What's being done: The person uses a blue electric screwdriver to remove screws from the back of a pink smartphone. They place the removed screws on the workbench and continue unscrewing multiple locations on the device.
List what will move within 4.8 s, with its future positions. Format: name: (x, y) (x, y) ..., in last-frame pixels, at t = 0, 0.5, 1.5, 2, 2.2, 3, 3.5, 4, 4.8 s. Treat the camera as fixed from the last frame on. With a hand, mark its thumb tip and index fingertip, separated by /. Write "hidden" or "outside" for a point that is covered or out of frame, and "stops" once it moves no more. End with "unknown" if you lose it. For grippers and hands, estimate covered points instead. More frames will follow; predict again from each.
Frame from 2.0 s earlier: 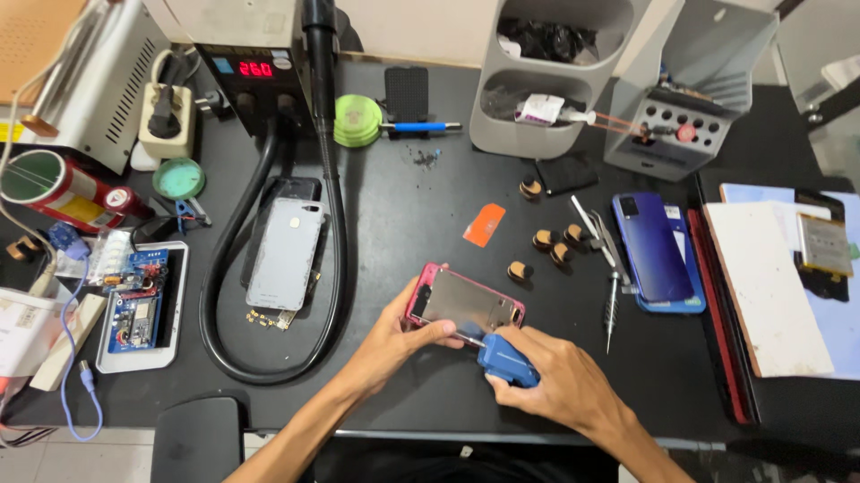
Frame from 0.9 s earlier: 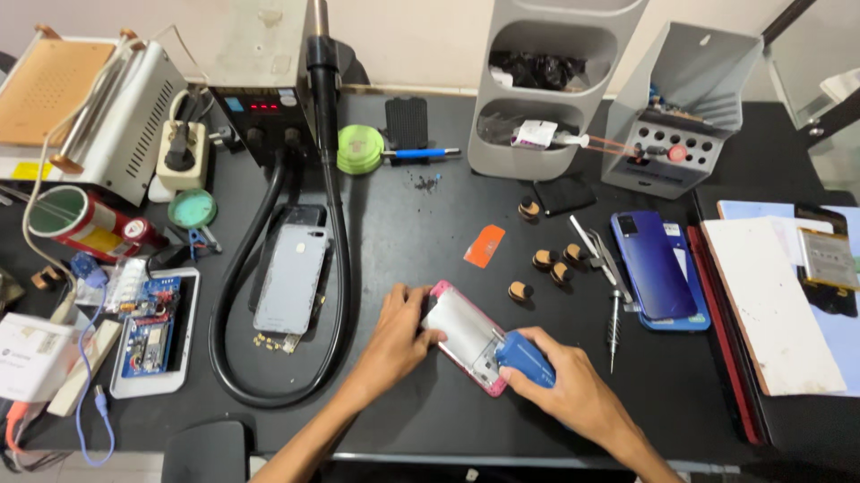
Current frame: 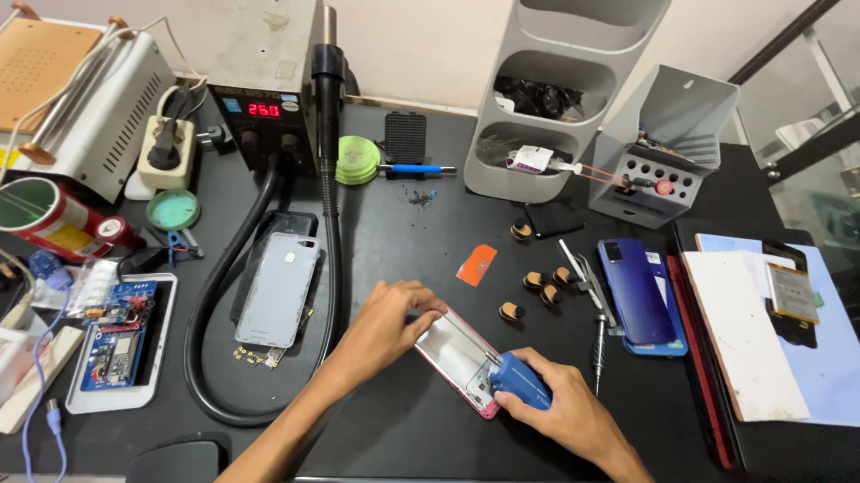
blue electric screwdriver: (519, 381) (520, 384) (546, 389) (540, 385) (541, 388) (542, 388) (546, 395) (550, 405) (563, 387)
left hand: (439, 316)/(441, 311) (436, 315)/(432, 310) (424, 227)/(415, 238) (467, 280)/(465, 268) (464, 288)/(458, 280) (450, 303)/(452, 300) (454, 310)/(452, 312) (447, 323)/(441, 325) (407, 248)/(406, 264)
right hand: (498, 397)/(502, 358) (500, 398)/(501, 367) (524, 371)/(516, 361) (513, 368)/(513, 365) (510, 372)/(511, 366) (516, 387)/(515, 367) (521, 402)/(509, 377) (530, 416)/(509, 391) (550, 373)/(521, 358)

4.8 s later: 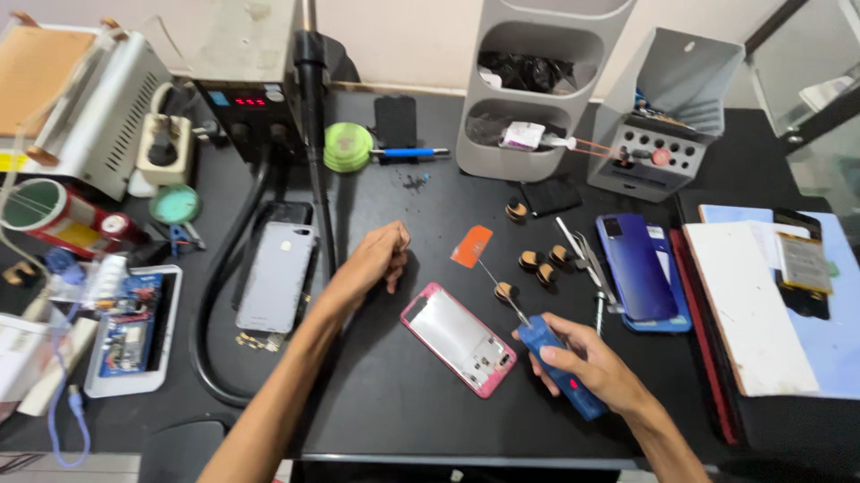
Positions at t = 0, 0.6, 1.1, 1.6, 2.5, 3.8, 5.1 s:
pink smartphone frame: (458, 339) (458, 339) (458, 339) (457, 336) (437, 303) (438, 322) (423, 341)
blue electric screwdriver: (560, 365) (560, 369) (544, 392) (538, 416) (530, 400) (495, 349) (512, 350)
left hand: (403, 233)/(403, 248) (396, 217)/(395, 185) (418, 308)/(397, 287) (431, 318)/(411, 299) (435, 282)/(437, 239) (461, 294)/(457, 259) (459, 313)/(465, 291)
right hand: (545, 351)/(520, 337) (544, 360)/(523, 342) (518, 378)/(512, 358) (520, 406)/(510, 378) (507, 396)/(502, 373) (475, 360)/(486, 337) (492, 364)/(500, 341)

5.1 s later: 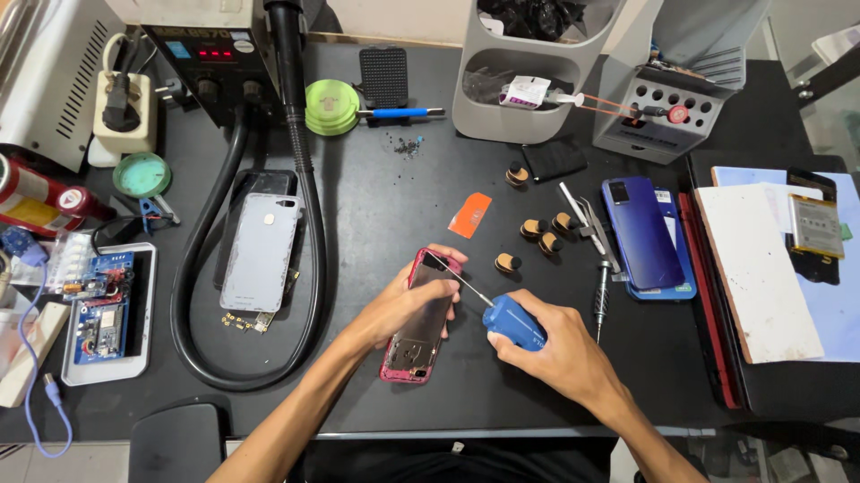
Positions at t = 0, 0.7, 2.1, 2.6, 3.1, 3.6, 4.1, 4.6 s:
pink smartphone frame: (421, 317) (421, 317) (422, 318) (423, 309) (432, 321) (439, 319) (435, 304) (434, 303)
blue electric screwdriver: (513, 323) (512, 322) (506, 324) (515, 317) (529, 335) (513, 349) (485, 365) (479, 359)
left hand: (457, 287)/(464, 262) (463, 276)/(466, 263) (462, 276)/(464, 263) (472, 275)/(468, 263) (424, 248)/(471, 256) (409, 253)/(460, 247) (390, 251)/(436, 232) (390, 252)/(434, 232)
right hand: (493, 339)/(501, 314) (489, 339)/(498, 318) (484, 341)/(492, 318) (494, 334)/(502, 311) (511, 354)/(513, 316) (493, 367)/(498, 331) (464, 379)/(470, 346) (457, 377)/(464, 341)

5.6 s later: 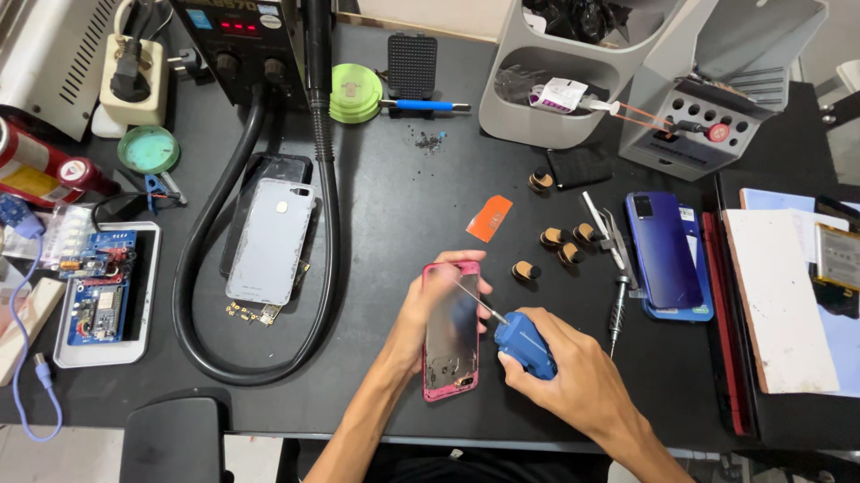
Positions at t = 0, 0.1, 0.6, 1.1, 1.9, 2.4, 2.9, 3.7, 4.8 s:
blue electric screwdriver: (525, 345) (525, 345) (517, 345) (519, 348) (528, 345) (535, 350) (534, 361) (540, 354) (538, 362)
left hand: (446, 266)/(482, 256) (473, 285)/(480, 259) (482, 291)/(482, 263) (483, 291)/(483, 262) (425, 257)/(485, 264) stops
right hand: (504, 359)/(517, 317) (503, 361)/(516, 317) (498, 363)/(509, 318) (498, 365)/(508, 320) (509, 365)/(515, 313) (513, 368)/(522, 316) (513, 382)/(519, 331) (518, 376)/(529, 322) (516, 384)/(527, 328)

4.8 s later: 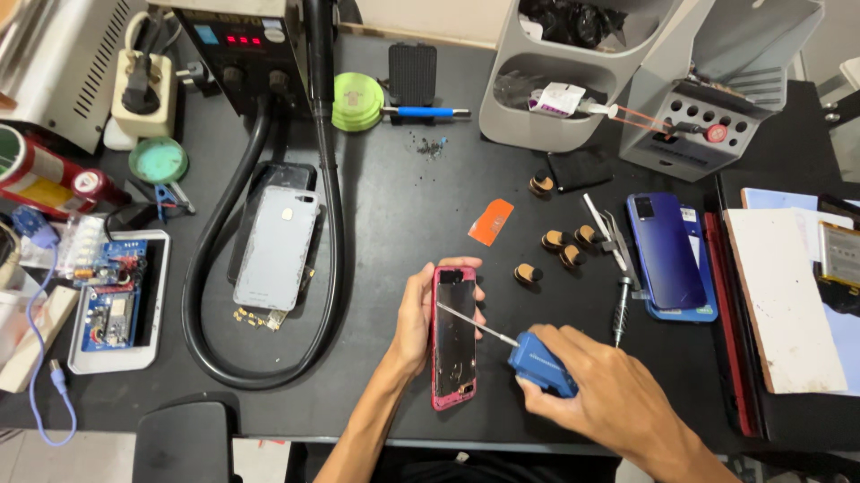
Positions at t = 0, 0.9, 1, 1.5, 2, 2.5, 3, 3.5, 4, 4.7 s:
pink smartphone frame: (454, 337) (440, 321) (438, 320) (436, 318) (438, 319) (466, 338) (494, 359) stops
blue electric screwdriver: (542, 364) (506, 388) (504, 394) (498, 405) (493, 386) (520, 361) (532, 361) (530, 351) (529, 350) (523, 362)
left hand: (427, 263)/(479, 263) (392, 262)/(444, 242) (389, 263)/(441, 240) (387, 262)/(438, 239) (382, 260)/(447, 240) (400, 264)/(478, 258) (466, 265)/(468, 255) (449, 238)/(448, 237) (423, 184)/(424, 182) (416, 171)/(405, 195)
right hand: (520, 386)/(530, 330) (491, 406)/(500, 352) (488, 413)/(496, 360) (481, 421)/(489, 373) (473, 399)/(482, 360) (504, 353)/(486, 319) (519, 345)/(486, 331) (517, 330)/(484, 325) (512, 328)/(485, 324) (505, 347)/(476, 340)

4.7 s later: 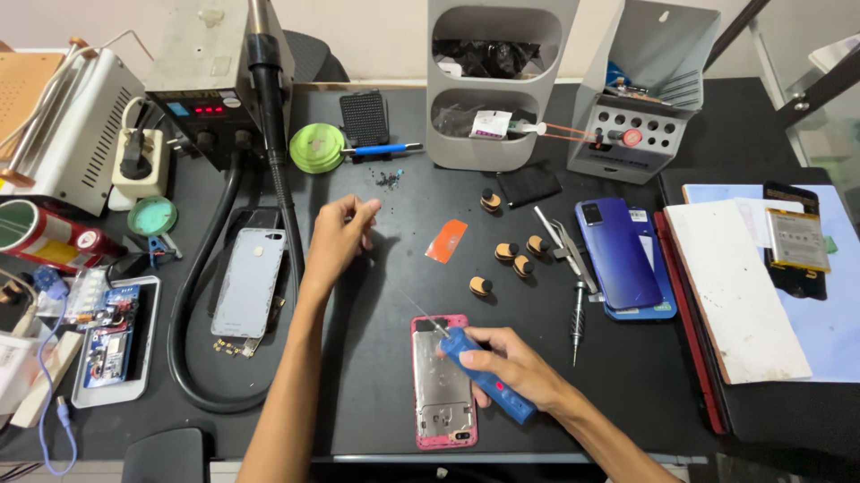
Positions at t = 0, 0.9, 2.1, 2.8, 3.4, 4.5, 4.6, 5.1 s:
pink smartphone frame: (443, 381) (407, 300) (411, 300) (396, 302) (393, 300) (386, 298) stops
blue electric screwdriver: (485, 373) (500, 354) (484, 358) (472, 402) (464, 397) (458, 396) (458, 393) (452, 388)
left hand: (378, 202)/(372, 225) (379, 265)/(440, 296) (385, 274)/(430, 273) (369, 282)/(425, 287) (366, 281)/(423, 288) (361, 284)/(416, 284) stops
right hand: (463, 358)/(442, 356) (488, 338)/(465, 319) (462, 374)/(471, 342) (446, 412)/(460, 404) (439, 408)/(454, 395) (432, 404)/(447, 393) (433, 403)/(449, 392) (427, 398)/(438, 381)

